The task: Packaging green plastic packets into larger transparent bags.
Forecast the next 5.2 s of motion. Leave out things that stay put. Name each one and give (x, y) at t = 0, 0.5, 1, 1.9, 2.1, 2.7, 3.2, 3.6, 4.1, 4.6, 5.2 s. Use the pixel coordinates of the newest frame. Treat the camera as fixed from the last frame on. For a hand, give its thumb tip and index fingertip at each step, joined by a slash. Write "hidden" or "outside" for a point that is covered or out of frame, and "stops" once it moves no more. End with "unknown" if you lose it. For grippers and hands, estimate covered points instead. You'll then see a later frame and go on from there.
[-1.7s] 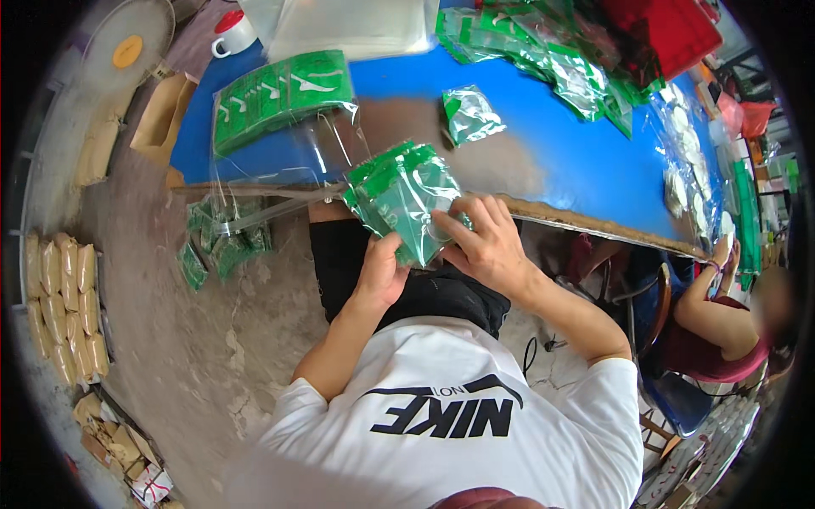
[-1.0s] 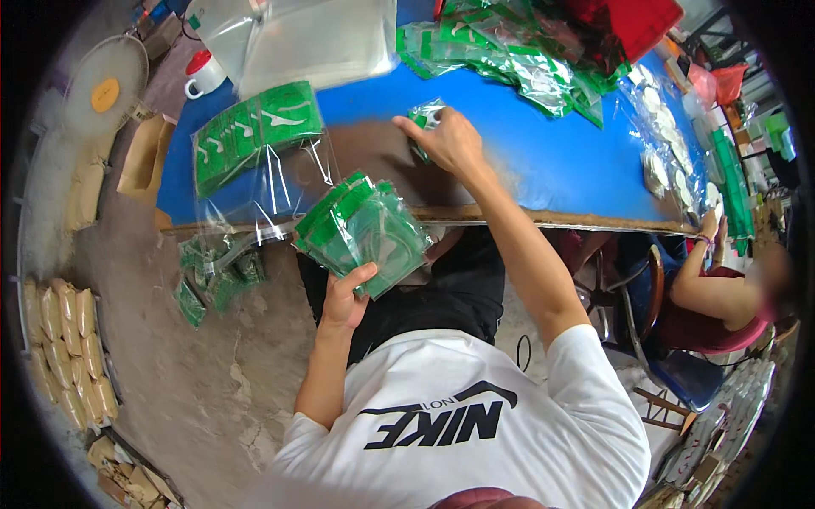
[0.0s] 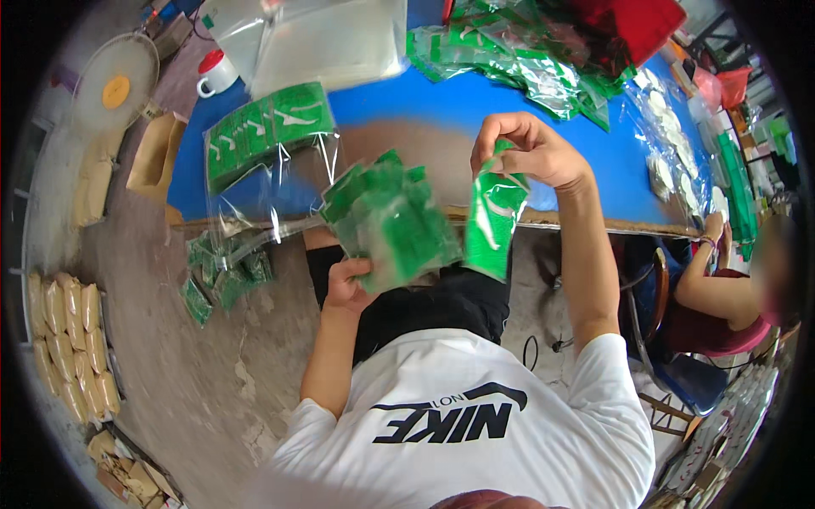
stack of green packets: (388, 223) (404, 228) (405, 194) (432, 136) (433, 139) (444, 130) (402, 154) (384, 215) (456, 227) (455, 249) (457, 197)
green plastic packet: (495, 214) (436, 198) hidden hidden hidden hidden hidden hidden hidden hidden hidden
left hand: (360, 270)/(380, 235) (367, 263)/(401, 216) (382, 237)/(397, 198) (431, 156)/(415, 124) (429, 150)/(417, 127) (452, 170)/(433, 128) (401, 193)/(385, 149) (397, 201)/(415, 178) (414, 222)/(437, 210) (412, 202)/(411, 225) (451, 242)/(459, 212)
right hand: (486, 167)/(478, 160) (440, 191)/(444, 176) (506, 159)/(471, 160) (434, 189)/(457, 134) (433, 190)/(459, 137) (443, 180)/(452, 128) (415, 215)/(440, 170) (444, 209)/(367, 236) (463, 246)/(488, 187) (455, 271)/(480, 195) (460, 221)/(512, 167)

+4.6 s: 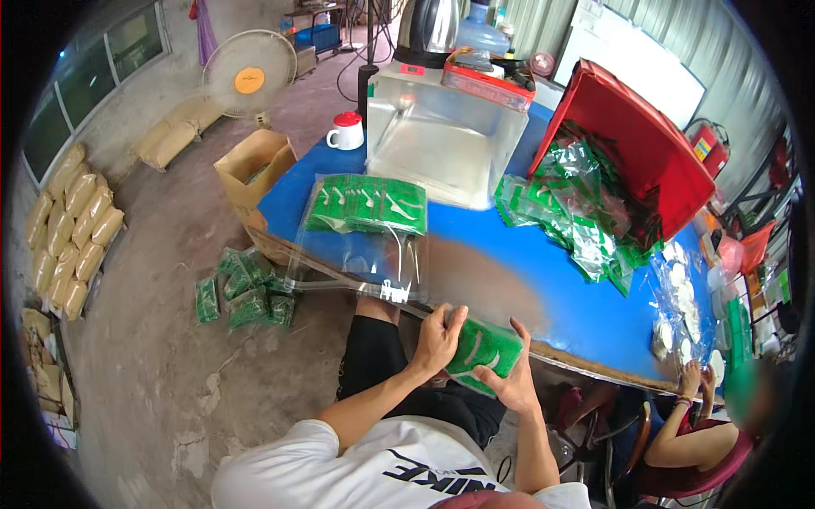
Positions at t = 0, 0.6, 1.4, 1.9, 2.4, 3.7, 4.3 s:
stack of green packets: (483, 354) (499, 314) (484, 302) (481, 365) (452, 361) (431, 307) (408, 271)
large clear bag of green packets: (363, 227) (363, 227) (363, 227) (363, 227) (363, 227) (384, 231) (426, 246)
left hand: (465, 307)/(453, 325) (486, 344)/(494, 327) (482, 338)/(474, 311) (454, 343)/(478, 338) (417, 324)/(450, 295) (401, 251)/(399, 248) (445, 226)/(444, 221)
right hand: (477, 370)/(514, 319) (497, 331)/(545, 304) (493, 339)/(530, 311) (486, 324)/(468, 326) (469, 334)/(453, 325) (443, 274)/(432, 277) (418, 219)/(400, 222)

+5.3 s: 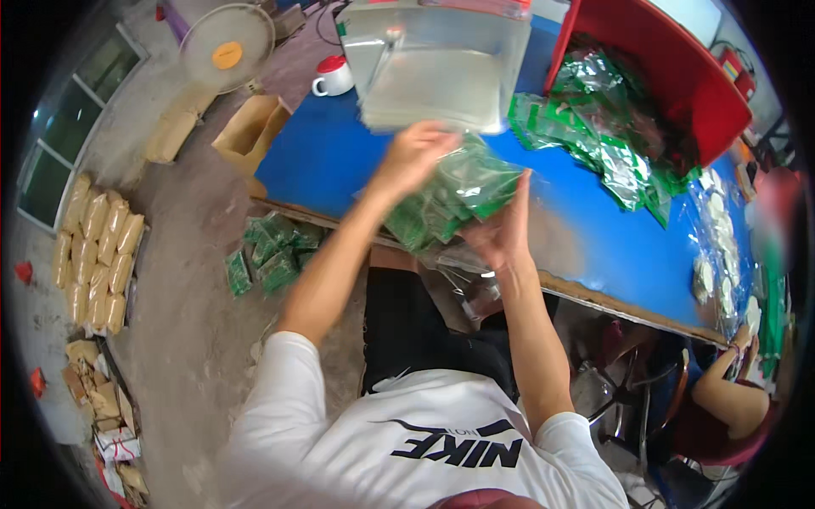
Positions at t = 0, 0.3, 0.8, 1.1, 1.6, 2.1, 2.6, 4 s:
stack of green packets: (481, 176) (464, 168) (463, 175) (472, 180) (469, 169) (481, 171) hidden hidden
large clear bag of green packets: (448, 210) (441, 206) (449, 218) (453, 216) (456, 219) (466, 219) (469, 223) (475, 208)
left hand: (464, 151)/(451, 143) (424, 152)/(419, 154) (423, 167)/(410, 174) (412, 160)/(402, 154) (433, 162)/(430, 152) (445, 185)/(444, 159) (426, 216)/(427, 179) (463, 230)/(457, 179)
right hand: (535, 173)/(475, 164) (513, 153)/(440, 155) (483, 176)/(472, 202) (507, 190)/(501, 204) (501, 175)/(505, 198) (514, 179)/(507, 207) (466, 235)/(462, 252) (575, 132)/(607, 123)

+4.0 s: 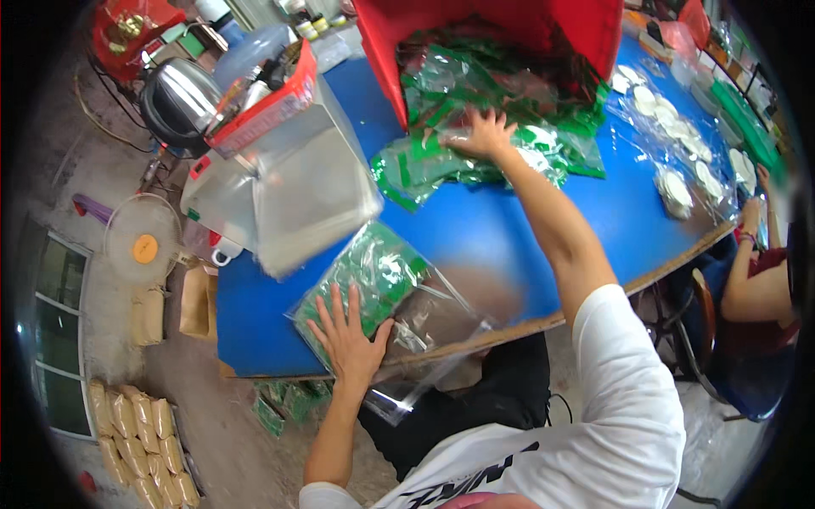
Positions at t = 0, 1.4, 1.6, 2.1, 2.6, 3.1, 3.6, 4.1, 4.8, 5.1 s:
large clear bag of green packets: (379, 305) (287, 307) stops
stack of green packets: hidden (414, 254) (418, 351) (410, 352) (408, 353) (403, 352) (405, 350) (405, 369) (394, 364) (385, 359)
green plastic packet: hidden hidden hidden hidden hidden hidden (423, 256) (433, 311) hidden hidden
green plastic packet: hidden hidden hidden hidden hidden (391, 269) (391, 269) (391, 269) (391, 269) (401, 323)
left hand: (388, 324)/(351, 287) (443, 360)/(458, 354) (427, 350)/(439, 341) (420, 363)/(420, 347) (413, 371)/(413, 358) (421, 371)/(420, 355) (427, 370)/(425, 353) (418, 389)/(417, 372) (409, 391)/(411, 368) (399, 384)/(392, 364)
right hand: (442, 141)/(469, 104) (444, 269)/(447, 262) (441, 370)/(444, 362) (439, 265)/(442, 228) (429, 284)/(421, 252) (445, 358)/(431, 339) (436, 350)/(424, 333) (449, 349)/(435, 326) (447, 363)/(436, 367) (435, 362)/(429, 338)

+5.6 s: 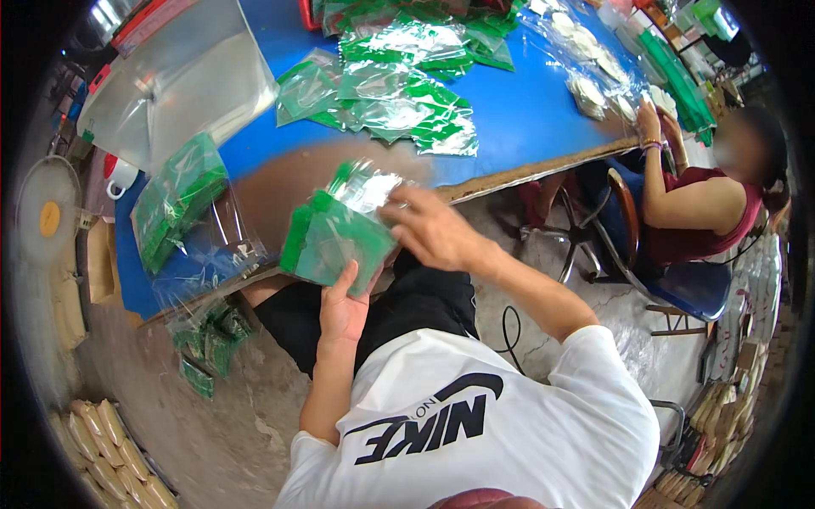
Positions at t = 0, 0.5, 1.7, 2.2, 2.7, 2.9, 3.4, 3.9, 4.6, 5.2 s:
stack of green packets: (336, 244) (336, 255) (360, 294) (297, 264) (329, 255) (331, 256) (309, 265) (312, 254) (314, 255) (309, 250)
green plastic packet: hidden (397, 176) (357, 250) hidden hidden hidden hidden hidden hidden hidden
green plastic packet: hidden hidden (397, 131) (365, 169) hidden hidden hidden hidden hidden hidden
green plastic packet: hidden hidden (431, 111) (431, 111) (419, 139) (403, 180) hidden hidden hidden hidden
green plastic packet: hidden hidden hidden hidden hidden hidden hidden (349, 139) (313, 210) hidden
left hand: (351, 263)/(348, 243) (343, 281)/(340, 258) (356, 299)/(352, 282) (312, 300)/(303, 274) (331, 289)/(332, 265) (329, 300)/(337, 269) (318, 300)/(309, 274) (319, 291)/(315, 267) (321, 288)/(318, 265) (314, 292)/(312, 268)
right hand: (398, 232)/(387, 212) (411, 230)/(424, 187) (389, 255)/(384, 242) (368, 241)/(364, 188) (418, 211)/(422, 154) (431, 207)/(431, 185) (354, 163)/(349, 122) (369, 199)/(359, 152) (350, 239)/(339, 224) (328, 173)/(333, 143)

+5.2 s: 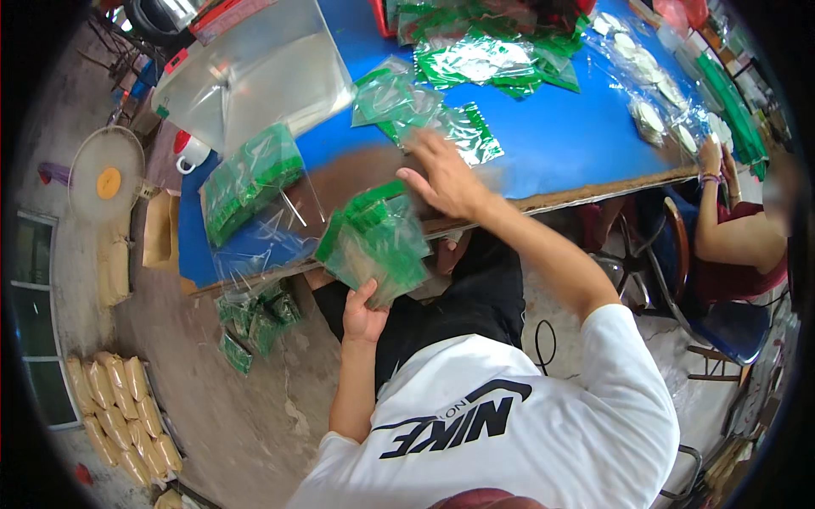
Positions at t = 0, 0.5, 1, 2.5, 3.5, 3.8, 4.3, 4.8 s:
stack of green packets: (373, 244) (372, 252) (379, 254) (361, 256) (365, 253) (375, 243) (371, 242) (375, 249)
green plastic packet: (469, 135) (459, 143) (396, 200) hidden hidden hidden hidden hidden
green plastic packet: hidden hidden (411, 116) (422, 179) (391, 183) hidden hidden hidden
green plastic packet: hidden hidden hidden (384, 80) (384, 80) (386, 79) (379, 192) hidden
green plastic packet: hidden hidden hidden hidden hidden hidden (443, 62) (428, 140)
left hand: (372, 284)/(373, 262) (370, 286)/(374, 263) (377, 287)/(379, 264) (357, 299)/(365, 275) (362, 291)/(375, 263) (376, 279)/(379, 260) (361, 284)/(376, 254) (364, 286)/(372, 263)
right hand: (402, 173)/(409, 146) (426, 183)/(443, 146) (415, 225)/(414, 203) (436, 227)/(444, 179) (421, 209)/(403, 195) (389, 79)/(386, 61) (408, 177)/(416, 171) (449, 185)/(443, 152)

